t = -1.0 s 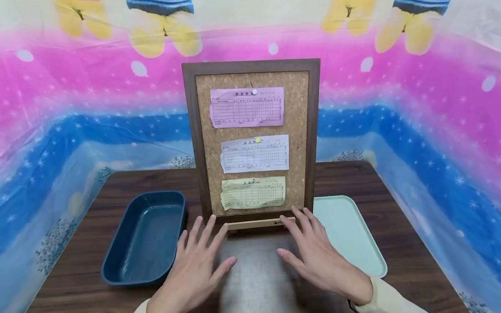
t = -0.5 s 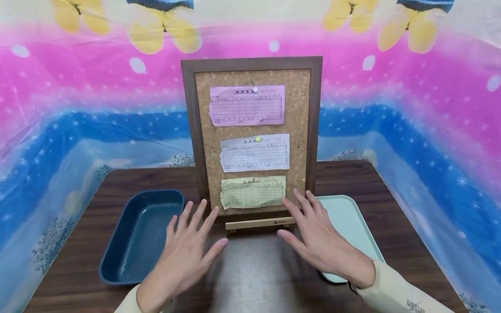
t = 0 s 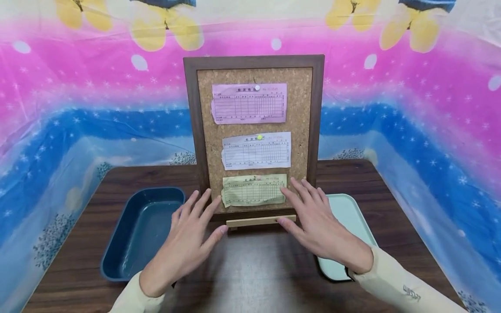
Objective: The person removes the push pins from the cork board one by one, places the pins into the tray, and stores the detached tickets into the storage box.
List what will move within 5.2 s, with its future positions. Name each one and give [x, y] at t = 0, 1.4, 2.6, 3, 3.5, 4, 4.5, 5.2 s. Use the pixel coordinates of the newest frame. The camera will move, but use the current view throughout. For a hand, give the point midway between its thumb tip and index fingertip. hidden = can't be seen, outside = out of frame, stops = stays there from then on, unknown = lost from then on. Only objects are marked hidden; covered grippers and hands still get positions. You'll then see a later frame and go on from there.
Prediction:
left hand: [222, 210] [198, 183] [192, 152] [198, 137] [201, 124] [206, 113] [209, 106] [213, 103]
right hand: [274, 202] [280, 178] [265, 152] [262, 142] [258, 131] [249, 113] [253, 96] [252, 91]

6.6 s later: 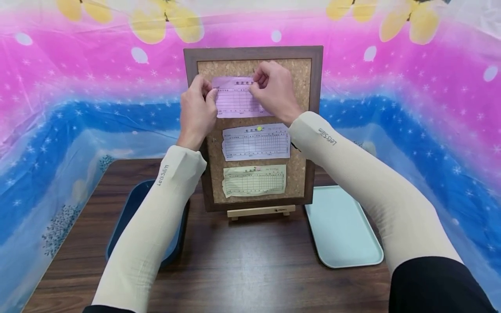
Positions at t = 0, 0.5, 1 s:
pink paper ticket: hidden [232, 95] [206, 95]

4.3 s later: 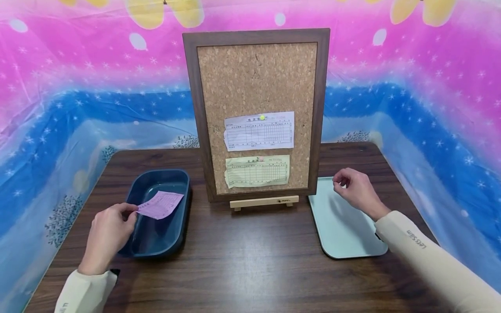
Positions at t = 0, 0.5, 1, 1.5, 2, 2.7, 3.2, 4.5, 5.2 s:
pink paper ticket: [160, 205] [165, 205] [163, 215] [156, 204] stops
left hand: [138, 208] [146, 217] [147, 219] [151, 211] [167, 190] [191, 173] [200, 159] [220, 127] [227, 123]
right hand: [326, 183] [318, 194] [317, 200] [317, 200] [313, 188] [304, 179] [293, 169] [269, 134] [259, 123]

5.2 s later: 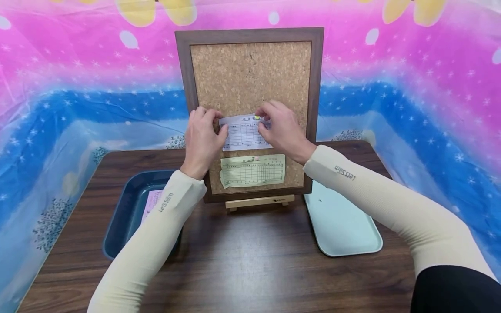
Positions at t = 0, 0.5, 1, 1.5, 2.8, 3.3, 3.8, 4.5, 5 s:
white paper ticket: [253, 132] [252, 133] [251, 133] [251, 133] [239, 140] [218, 149] [182, 159] [144, 176] [138, 194]
left hand: [222, 123] [222, 123] [223, 122] [223, 122] [205, 129] [182, 138] [144, 148] [109, 167] [106, 184]
right hand: [254, 122] [251, 121] [250, 121] [251, 122] [267, 128] [278, 131] [290, 138] [308, 150] [318, 164]

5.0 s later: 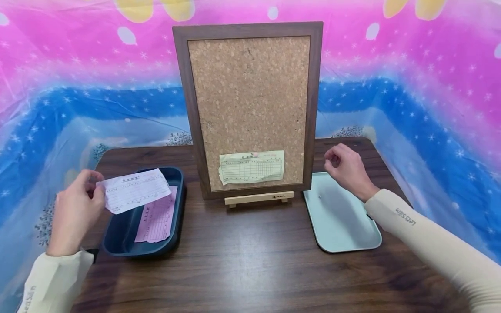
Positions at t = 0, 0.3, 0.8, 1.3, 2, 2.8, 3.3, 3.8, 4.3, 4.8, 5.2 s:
white paper ticket: [136, 190] [137, 199] [154, 204] [159, 208] [156, 218] stops
left hand: [105, 181] [112, 195] [130, 209] [140, 220] [140, 227] [172, 189] [203, 177] [218, 169] [221, 165] [223, 167] [223, 168]
right hand: [318, 161] [315, 170] [313, 186] [313, 190] [314, 188] [300, 174] [281, 167] [269, 159] [253, 157] stops

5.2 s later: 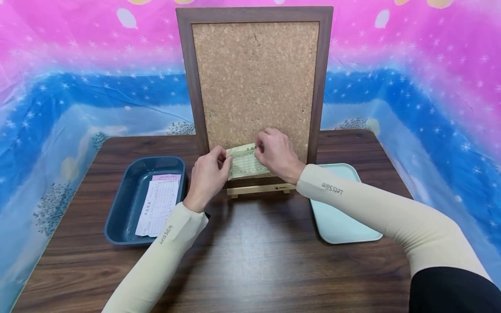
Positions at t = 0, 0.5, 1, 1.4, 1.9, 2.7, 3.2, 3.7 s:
pale green paper ticket: [253, 161] [252, 161] [244, 156] [237, 158] [217, 158] [156, 178] [143, 190] hidden
left hand: [226, 159] [225, 158] [215, 154] [205, 153] [184, 155] [123, 178] [109, 188] unknown
right hand: [255, 149] [257, 149] [265, 149] [275, 149] [295, 154] [318, 165] [318, 174] unknown

